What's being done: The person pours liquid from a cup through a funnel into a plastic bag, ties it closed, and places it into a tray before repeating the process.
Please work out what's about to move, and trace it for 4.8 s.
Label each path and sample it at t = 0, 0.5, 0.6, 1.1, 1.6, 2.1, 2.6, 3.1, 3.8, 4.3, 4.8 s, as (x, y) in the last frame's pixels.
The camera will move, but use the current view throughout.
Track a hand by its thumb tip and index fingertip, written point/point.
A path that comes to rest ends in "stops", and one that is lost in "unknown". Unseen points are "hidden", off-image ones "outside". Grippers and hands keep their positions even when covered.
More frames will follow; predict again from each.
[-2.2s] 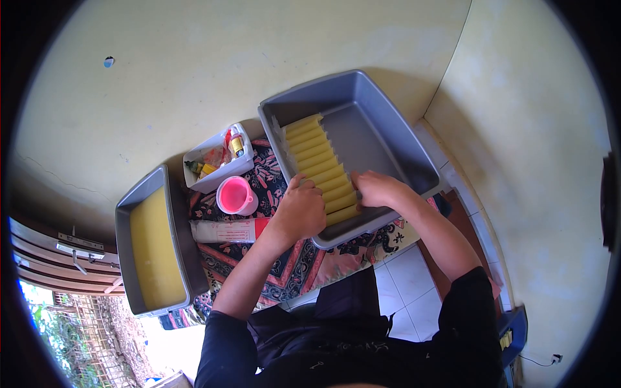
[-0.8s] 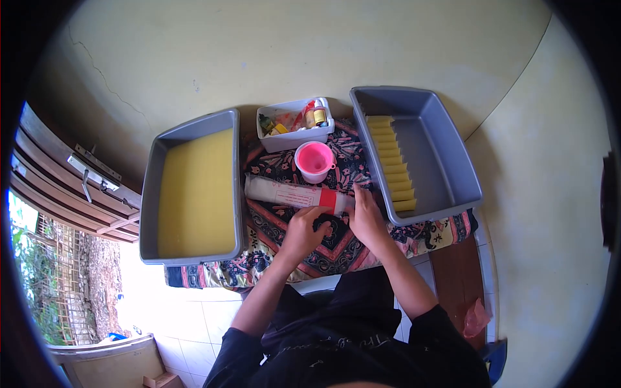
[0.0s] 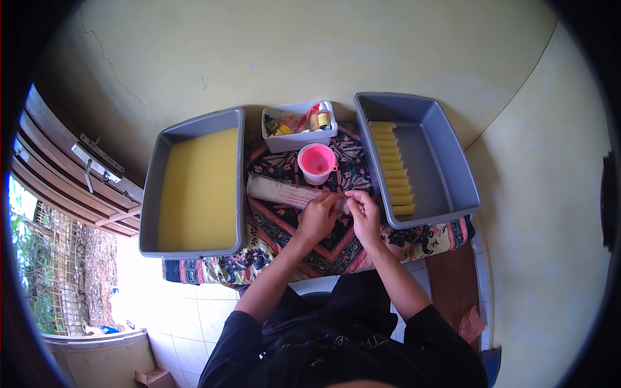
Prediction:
empty clear plastic bag: hidden (339, 205) (338, 205) (342, 204) (341, 205) (347, 202) (360, 197) (351, 219) (290, 238) (284, 225) (316, 227)
left hand: (337, 206)/(342, 192) (332, 200)/(337, 193) (330, 199)/(335, 193) (334, 197)/(335, 192) (341, 207)/(343, 197) (340, 206)/(340, 198) (338, 203)/(339, 195) (310, 212)/(331, 233) (273, 204)/(278, 197) (256, 205)/(261, 202) (314, 233)/(306, 206)
right hand: (348, 198)/(346, 189) (338, 211)/(343, 209) (337, 212)/(343, 210) (342, 209)/(350, 199) (347, 203)/(347, 197) (356, 189)/(358, 189) (386, 193)/(385, 190) (363, 233)/(365, 228) (316, 263)/(314, 260) (318, 232)/(321, 223) (321, 230)/(317, 213)

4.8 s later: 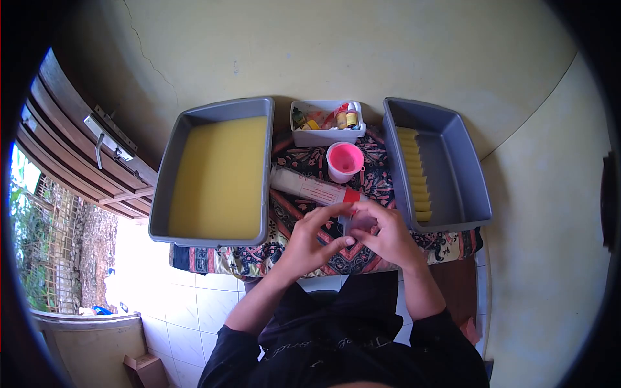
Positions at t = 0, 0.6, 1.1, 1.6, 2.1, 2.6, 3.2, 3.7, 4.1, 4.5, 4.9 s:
pink funnel: (344, 158) (344, 158) (344, 158) (344, 158) (344, 158) (345, 157) (344, 158) (357, 167) (361, 177) (360, 181) (359, 184)
empty clear plastic bag: (349, 224) (328, 233) (324, 225) (324, 229) (325, 217) (320, 215) (320, 216) (320, 221) (330, 225) stops
left hand: (347, 230)/(342, 203) (327, 214)/(329, 210) (319, 208)/(322, 205) (315, 207)/(318, 205) (319, 206)/(320, 202) (315, 208)/(315, 205) (316, 209)/(315, 207) (320, 203)/(318, 201) (323, 203)/(325, 201) (327, 206)/(327, 204) (331, 209)/(328, 205)
right hand: (353, 228)/(351, 211) (337, 218)/(338, 198) (347, 175)/(348, 165) (342, 185)/(344, 176) (333, 201)/(334, 196) (344, 176)/(345, 166) (346, 168)/(347, 162) (375, 176)/(374, 171) (383, 185)/(380, 181) unknown

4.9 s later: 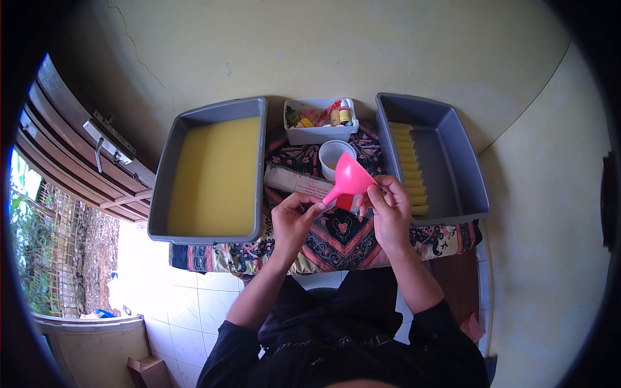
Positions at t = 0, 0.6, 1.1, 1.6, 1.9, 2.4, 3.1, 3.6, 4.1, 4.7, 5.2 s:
pink funnel: (349, 178) (349, 180) (346, 185) (339, 186) (327, 193) (301, 198) (243, 218) (172, 207) (169, 195) stops
white plastic measuring cup: (334, 157) (334, 157) (334, 157) (334, 157) (334, 157) (336, 160) (300, 161) (228, 181) (229, 175) (225, 191) (223, 160)
empty clear plastic bag: (321, 221) (321, 222) (319, 224) (317, 227) (315, 236) (304, 241) (264, 255) (209, 258) (206, 252) (208, 253) (211, 256)
left hand: (323, 203)/(319, 200) (325, 206)/(322, 201) (321, 205)/(322, 201) (319, 207)/(320, 198) (322, 216)/(321, 202) (305, 222)/(305, 210) (257, 240)/(255, 230) (188, 222)/(189, 216) (184, 211)/(184, 203) stops
right hand: (372, 184)/(369, 181) (370, 187)/(367, 184) (358, 205)/(362, 200) (348, 208)/(353, 201) (339, 213)/(341, 204) (350, 162)/(353, 172) (319, 166)/(321, 176) (243, 182)/(249, 180) (240, 184)/(241, 182) (235, 193)/(239, 190) (231, 171)/(231, 168)

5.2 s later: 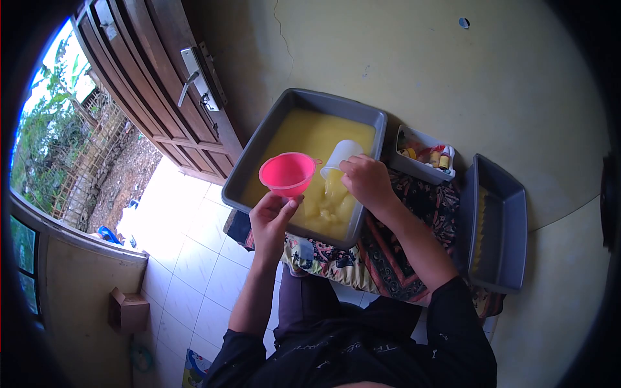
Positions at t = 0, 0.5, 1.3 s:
white plastic measuring cup: (342, 159) (335, 173) (336, 187)
right hand: (346, 174)/(348, 171) (338, 181)/(337, 183) (351, 175)/(359, 177)

